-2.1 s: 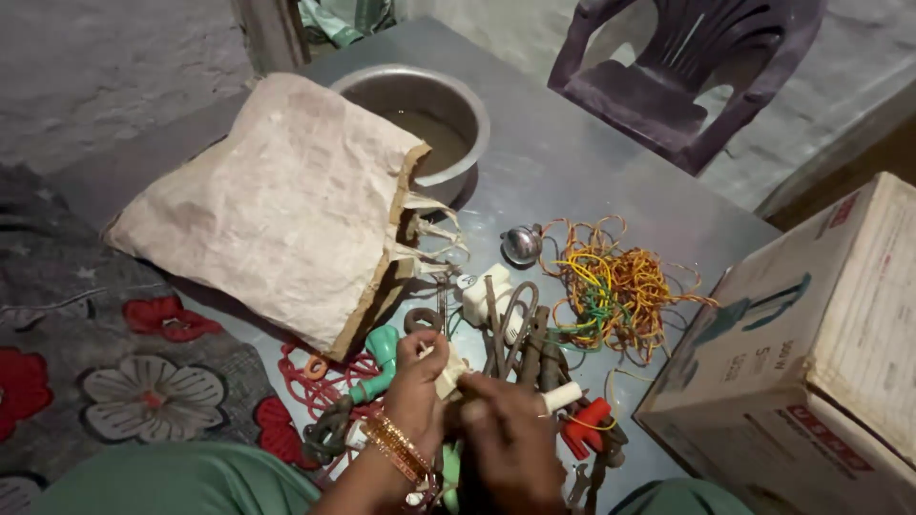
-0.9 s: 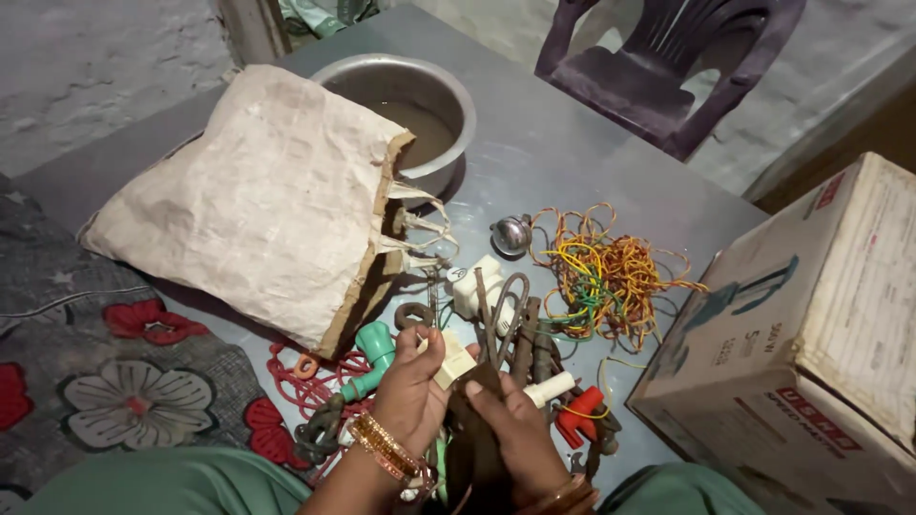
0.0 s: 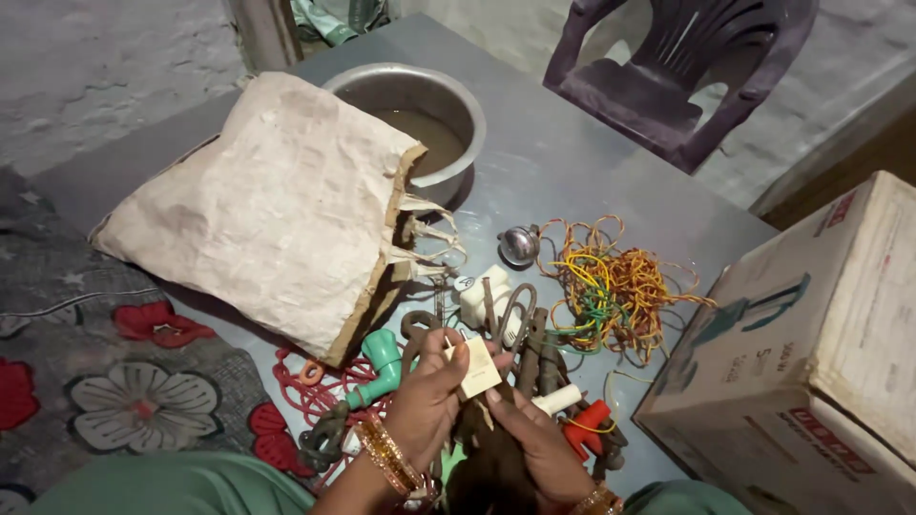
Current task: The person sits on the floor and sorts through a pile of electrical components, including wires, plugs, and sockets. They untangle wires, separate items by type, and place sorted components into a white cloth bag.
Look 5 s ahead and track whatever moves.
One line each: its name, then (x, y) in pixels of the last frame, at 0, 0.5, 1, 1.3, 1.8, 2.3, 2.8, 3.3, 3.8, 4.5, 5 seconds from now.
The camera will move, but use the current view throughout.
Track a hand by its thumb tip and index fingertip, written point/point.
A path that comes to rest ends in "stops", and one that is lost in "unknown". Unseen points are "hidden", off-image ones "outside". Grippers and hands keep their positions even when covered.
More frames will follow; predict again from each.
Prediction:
cream charger with cable: (477, 368) (458, 340) (438, 304) (450, 319) (423, 264) (448, 337) (436, 326) (440, 284) (427, 287) (456, 336) (447, 327)
left hand: (461, 346)/(465, 342) (447, 324)/(448, 310) (459, 331)/(444, 289) (468, 365)/(468, 327) (435, 299)/(438, 280) (494, 344)/(515, 347) (486, 342)/(515, 354) (450, 310)/(471, 314) (430, 306)/(459, 324) (437, 300)/(464, 314) (487, 346)/(501, 356)
right hand: (497, 398)/(478, 392) (486, 397)/(473, 399) (474, 405)/(460, 411) (492, 392)/(476, 392) (478, 421)/(464, 428) (500, 396)/(479, 375) (501, 390)/(487, 383) (490, 401)/(477, 410) (479, 405)/(468, 413) (482, 409)/(474, 423) (493, 392)/(477, 387)

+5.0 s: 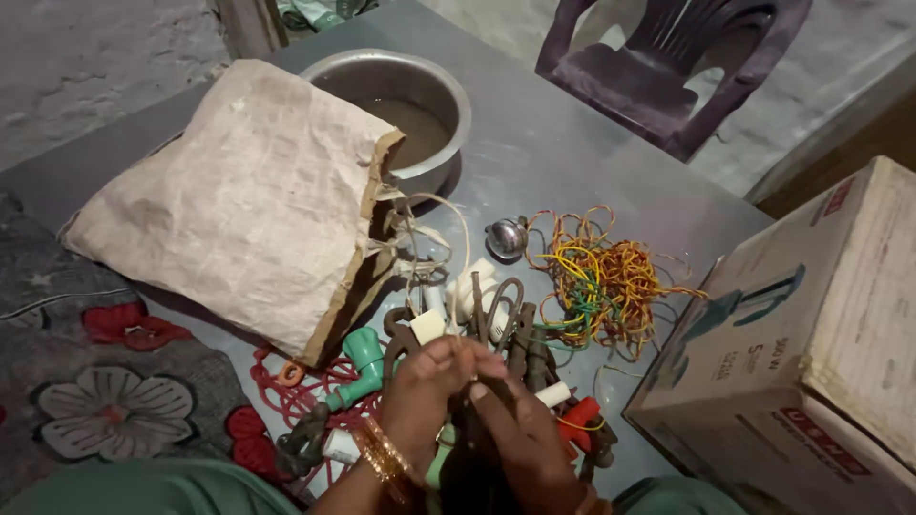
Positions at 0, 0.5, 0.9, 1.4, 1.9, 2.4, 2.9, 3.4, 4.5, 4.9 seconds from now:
dark brown wiping cloth: (477, 452) (475, 451) (466, 452) (467, 451) (474, 450) (480, 443) (479, 442) (483, 440) (503, 416) (493, 394)
left hand: (470, 346)/(485, 357) (474, 352)/(498, 360) (405, 301)/(431, 311) (406, 294)/(433, 301) (450, 325)/(465, 325) (467, 343)/(492, 345) (471, 359)/(491, 359) (455, 340)/(489, 352) (429, 327)/(434, 331) (439, 377)/(428, 336)
right hand: (477, 395)/(460, 390) (480, 397)/(469, 393) (463, 410)/(455, 415) (464, 416)/(457, 423) (466, 407)/(456, 412) (478, 396)/(467, 397) (480, 398)/(464, 390) (479, 395)/(462, 382) (502, 389)/(498, 377) (476, 410)/(518, 358)

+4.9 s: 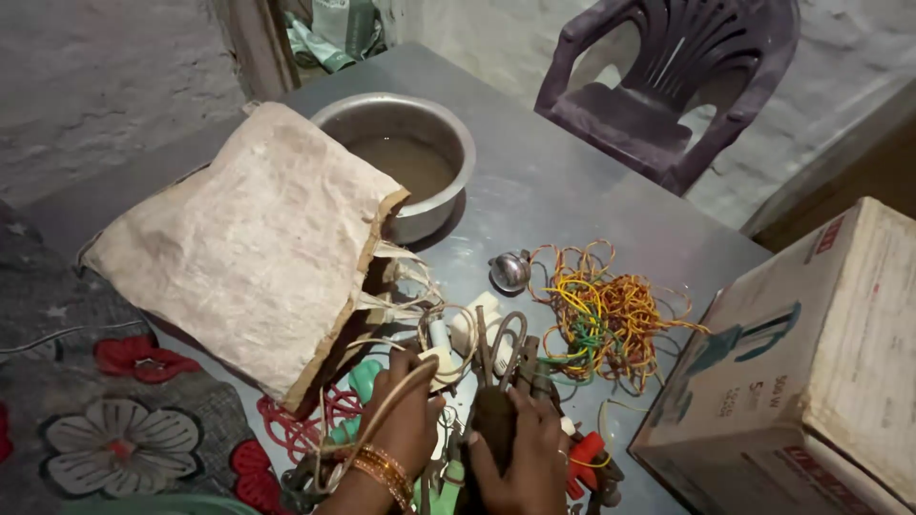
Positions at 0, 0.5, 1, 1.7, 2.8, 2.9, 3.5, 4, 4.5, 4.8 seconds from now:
cream charger with cable: (439, 368) (441, 367) (471, 383) (477, 391) (448, 397) (449, 397) (480, 466) (478, 404) (457, 387) (472, 384)
left hand: (440, 407)/(430, 365) (441, 381)/(437, 366) (531, 441)/(526, 429) (453, 382)/(441, 370) (460, 384)/(450, 353) (462, 385)/(446, 353) (491, 469)/(498, 425) (476, 401)/(465, 367) (459, 385)/(436, 353) (479, 397)/(462, 362)
right hand: (476, 441)/(518, 389) (477, 440)/(502, 393) (511, 420)/(509, 393) (565, 395)/(538, 404) (560, 420)/(582, 393) (506, 443)/(512, 433) (539, 409)/(550, 360) (488, 444)/(484, 408) (476, 450)/(479, 421) (486, 452)/(488, 412)

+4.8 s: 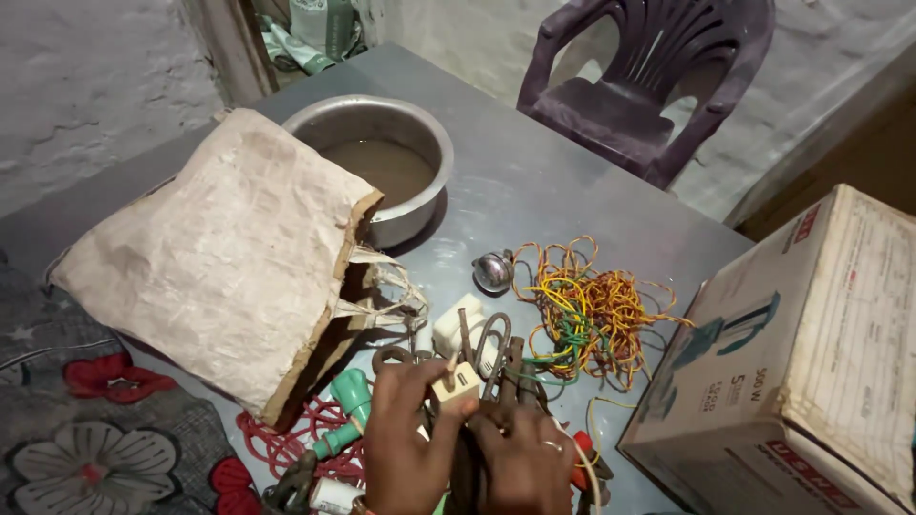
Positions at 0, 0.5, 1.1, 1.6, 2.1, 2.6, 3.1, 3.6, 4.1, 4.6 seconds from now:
cream charger with cable: (455, 386) (463, 381) (450, 456) (489, 448) (448, 391) (430, 378) (461, 450) (495, 448) (454, 385) (427, 369)
left hand: (461, 400)/(442, 366) (464, 405)/(469, 367) (464, 469)/(474, 428) (488, 435)/(475, 363) (446, 383)/(434, 353) (434, 383)/(427, 357) (472, 454)/(474, 422) (487, 438)/(486, 406) (443, 383)/(432, 357) (425, 376)/(427, 348)
right hand: (473, 455)/(474, 413) (500, 445)/(491, 408) (539, 401)/(536, 395) (527, 401)/(519, 399) (466, 436)/(449, 438) (481, 441)/(469, 447) (526, 398)/(526, 389) (517, 400)/(508, 399) (472, 423)/(448, 436) (498, 418)/(485, 433)

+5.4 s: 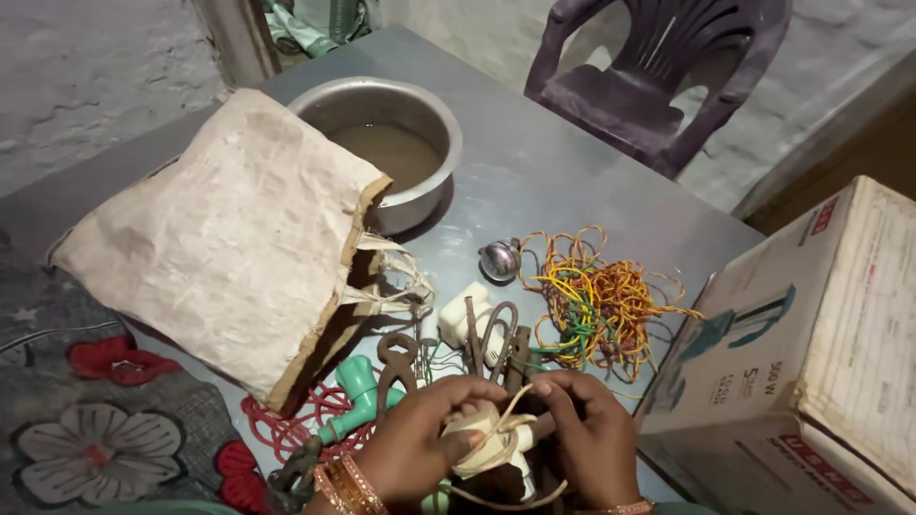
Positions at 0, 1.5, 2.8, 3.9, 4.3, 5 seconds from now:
cream charger with cable: (481, 439) (456, 395) (460, 380) (438, 376) (436, 374) (427, 374)
left hand: (474, 440)/(494, 398) (448, 401)/(460, 362) (454, 385)/(460, 352) (422, 372)/(417, 338) stops
right hand: (546, 388)/(542, 385) (550, 392)/(531, 381) (532, 416)/(523, 411) (480, 437)/(478, 420) (497, 435)/(471, 431) (472, 471)/(451, 447)

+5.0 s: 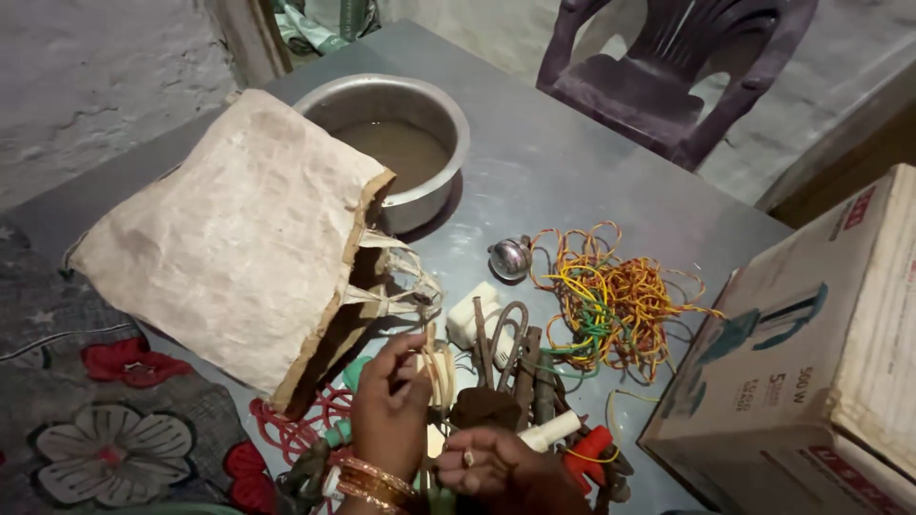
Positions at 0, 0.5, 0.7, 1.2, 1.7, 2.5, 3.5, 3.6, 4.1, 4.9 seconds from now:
cream charger with cable: (434, 375) (482, 403) (477, 406) (471, 404) (482, 420) (486, 405) (487, 400) (489, 392) (486, 406) (489, 417)
left hand: (428, 375)/(420, 335) (470, 411)/(477, 368) (467, 406)/(452, 372) (462, 401)/(455, 372) (474, 413)/(474, 390) (476, 404)/(476, 373) (496, 434)/(490, 369) (493, 423)/(491, 362) (489, 420)/(488, 371) (493, 434)/(484, 378)
right hand: (480, 473)/(459, 449) (521, 407)/(531, 393) (511, 411)/(512, 404) (500, 422)/(492, 417) (508, 437)/(506, 429) (507, 426)/(524, 401) (519, 422)/(550, 401) (522, 413)/(554, 398) (509, 425)/(535, 404) (499, 458)/(492, 390)

